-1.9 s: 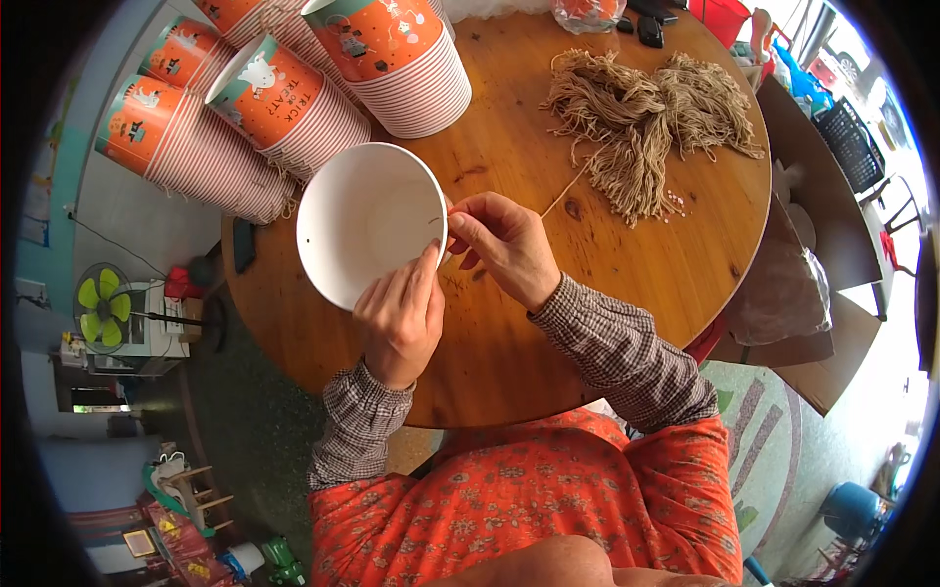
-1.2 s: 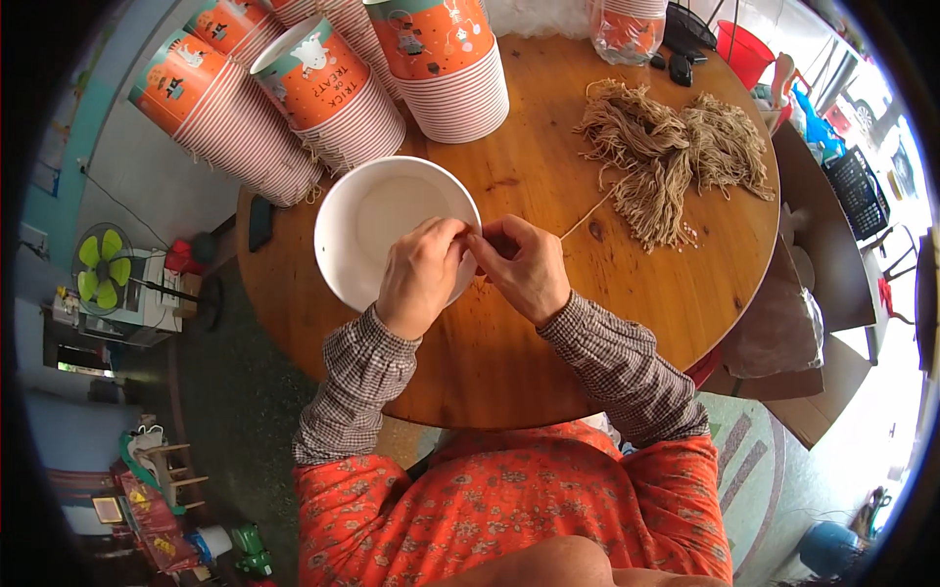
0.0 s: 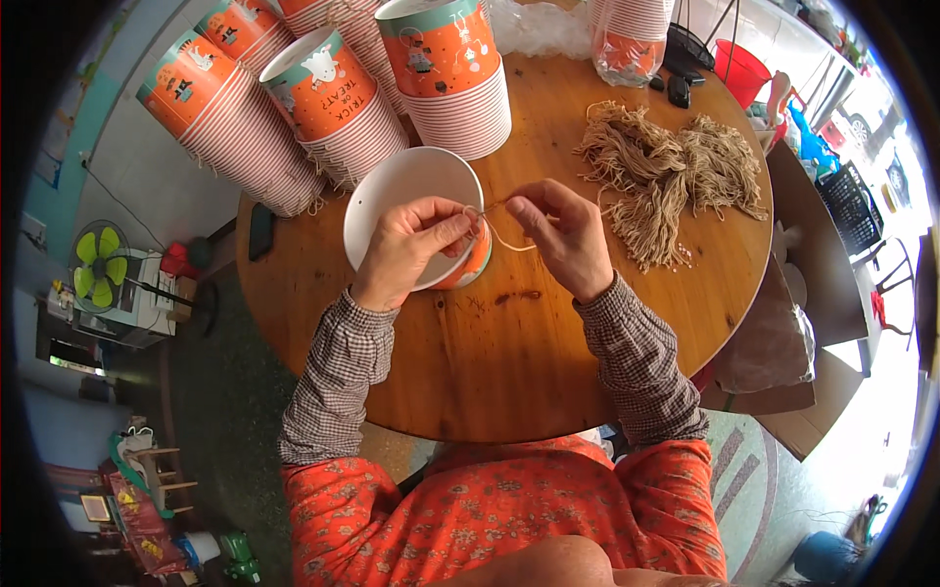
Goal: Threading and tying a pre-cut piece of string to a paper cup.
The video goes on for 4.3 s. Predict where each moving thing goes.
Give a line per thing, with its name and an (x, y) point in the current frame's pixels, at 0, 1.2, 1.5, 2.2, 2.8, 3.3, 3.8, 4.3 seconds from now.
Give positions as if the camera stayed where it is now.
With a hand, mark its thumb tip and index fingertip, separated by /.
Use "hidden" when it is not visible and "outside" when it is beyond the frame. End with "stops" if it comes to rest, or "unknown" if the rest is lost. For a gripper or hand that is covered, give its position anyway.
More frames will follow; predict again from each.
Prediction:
orange Halloween paper cup: (417, 217) (426, 225) (418, 238) (415, 262) stops
piece of tan string: (511, 247) (498, 244) (511, 272) (506, 312) (505, 319) (505, 321) (501, 309) (504, 311)
left hand: (468, 219)/(476, 219) (487, 239)/(493, 244) (502, 272)/(497, 271) (487, 291)/(491, 289) (488, 291)/(486, 284) (488, 294)/(494, 299) (477, 285)/(489, 287) (486, 291)/(496, 288)
right hand: (507, 213)/(512, 200) (498, 238)/(498, 228) (507, 261)/(503, 257) (501, 294)/(501, 292) (508, 297)/(510, 288) (504, 297)/(506, 288) (506, 283)/(502, 280) (506, 286)/(505, 285)

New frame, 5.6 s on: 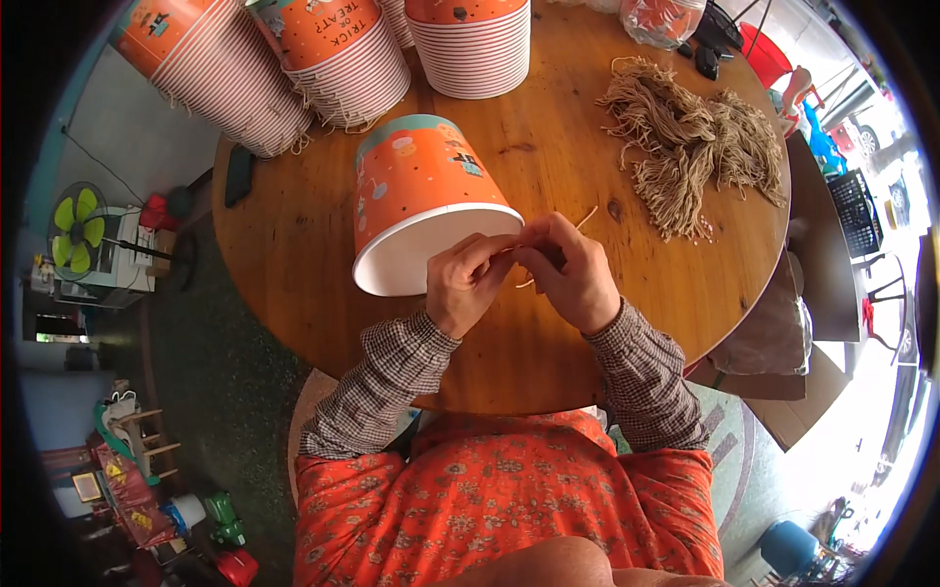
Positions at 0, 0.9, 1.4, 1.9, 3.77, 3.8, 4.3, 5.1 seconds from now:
orange Halloween paper cup: (430, 204) (439, 172) (413, 155) (457, 146) (479, 117) stops
piece of tan string: (523, 279) (503, 287) (491, 266) (544, 221) (504, 228) (504, 230) (499, 233) (493, 188)
left hand: (507, 255)/(510, 240) (502, 240)/(496, 236) (469, 164)/(468, 170) (460, 194)/(454, 178) (462, 221)/(466, 213) (480, 224)/(481, 218) (491, 226)/(484, 232) (484, 207)/(471, 178)
right hand: (521, 254)/(527, 240) (508, 325)/(524, 313) (512, 351)/(504, 341) (616, 293)/(619, 282) (521, 286)/(526, 263) (520, 287)/(523, 264) (516, 253)/(523, 236) (511, 194)/(511, 193)

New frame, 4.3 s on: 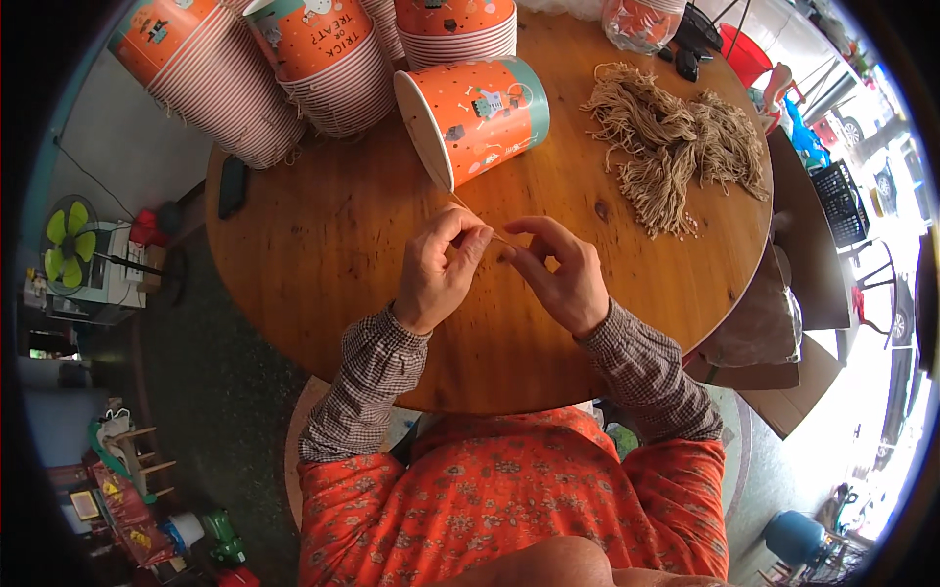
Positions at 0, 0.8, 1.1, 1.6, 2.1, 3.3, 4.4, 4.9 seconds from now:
piece of tan string: (493, 235) (486, 193) (487, 203) (494, 189) (494, 186) (493, 204) (487, 217) (490, 216)
left hand: (486, 228)/(479, 234) (477, 212)/(464, 184) (489, 215)/(479, 184) (488, 208)/(482, 187) (489, 214)/(481, 188) (494, 217)/(487, 188) (483, 219)/(478, 219) (486, 218)/(480, 217)
right hand: (510, 254)/(516, 238) (504, 198)/(503, 197) (507, 196)/(506, 197) (512, 193)/(509, 195) (513, 191)/(510, 190) (500, 198)/(504, 201) (499, 229)/(502, 217) (499, 213)/(495, 218)

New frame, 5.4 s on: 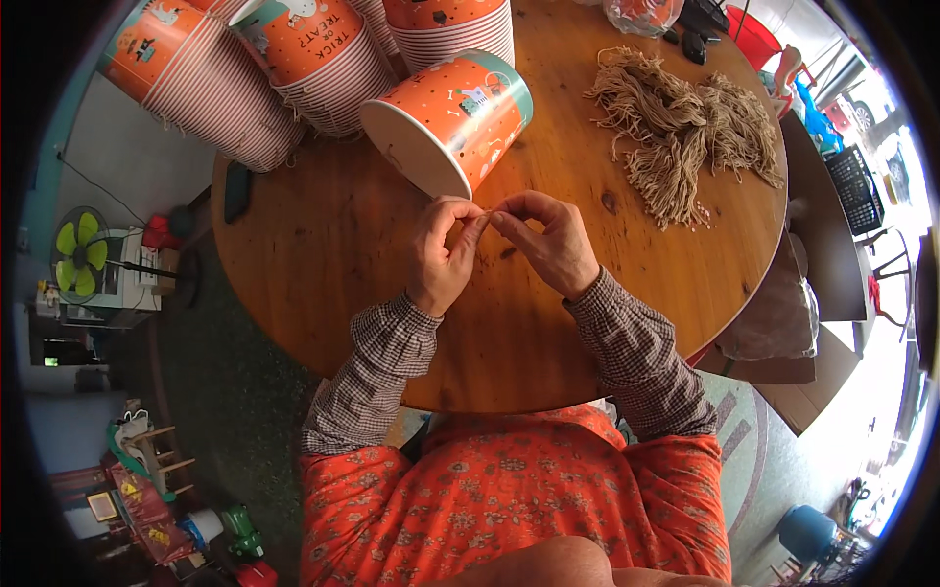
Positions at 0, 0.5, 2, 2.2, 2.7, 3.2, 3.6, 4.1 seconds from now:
orange Halloween paper cup: (446, 123) (443, 123) (453, 118) (455, 119) (460, 126) (484, 114) (486, 115) (495, 115)
piece of tan string: (488, 213) (484, 213) (473, 184) (477, 192) (469, 207) (457, 170) (455, 169) (461, 162)
left hand: (482, 216)/(475, 214) (477, 215)/(476, 225) (479, 187)/(467, 161) (468, 186)/(469, 172) (455, 176)/(460, 173) (459, 185)/(470, 184) (491, 204)/(496, 200) (489, 191)/(499, 191)
right hand: (497, 218)/(499, 217) (491, 232)/(493, 222) (482, 175)/(489, 168) (486, 178)/(493, 171) (492, 190)/(495, 191) (498, 190)/(499, 211) (503, 186)/(504, 193) (506, 210)/(507, 200)

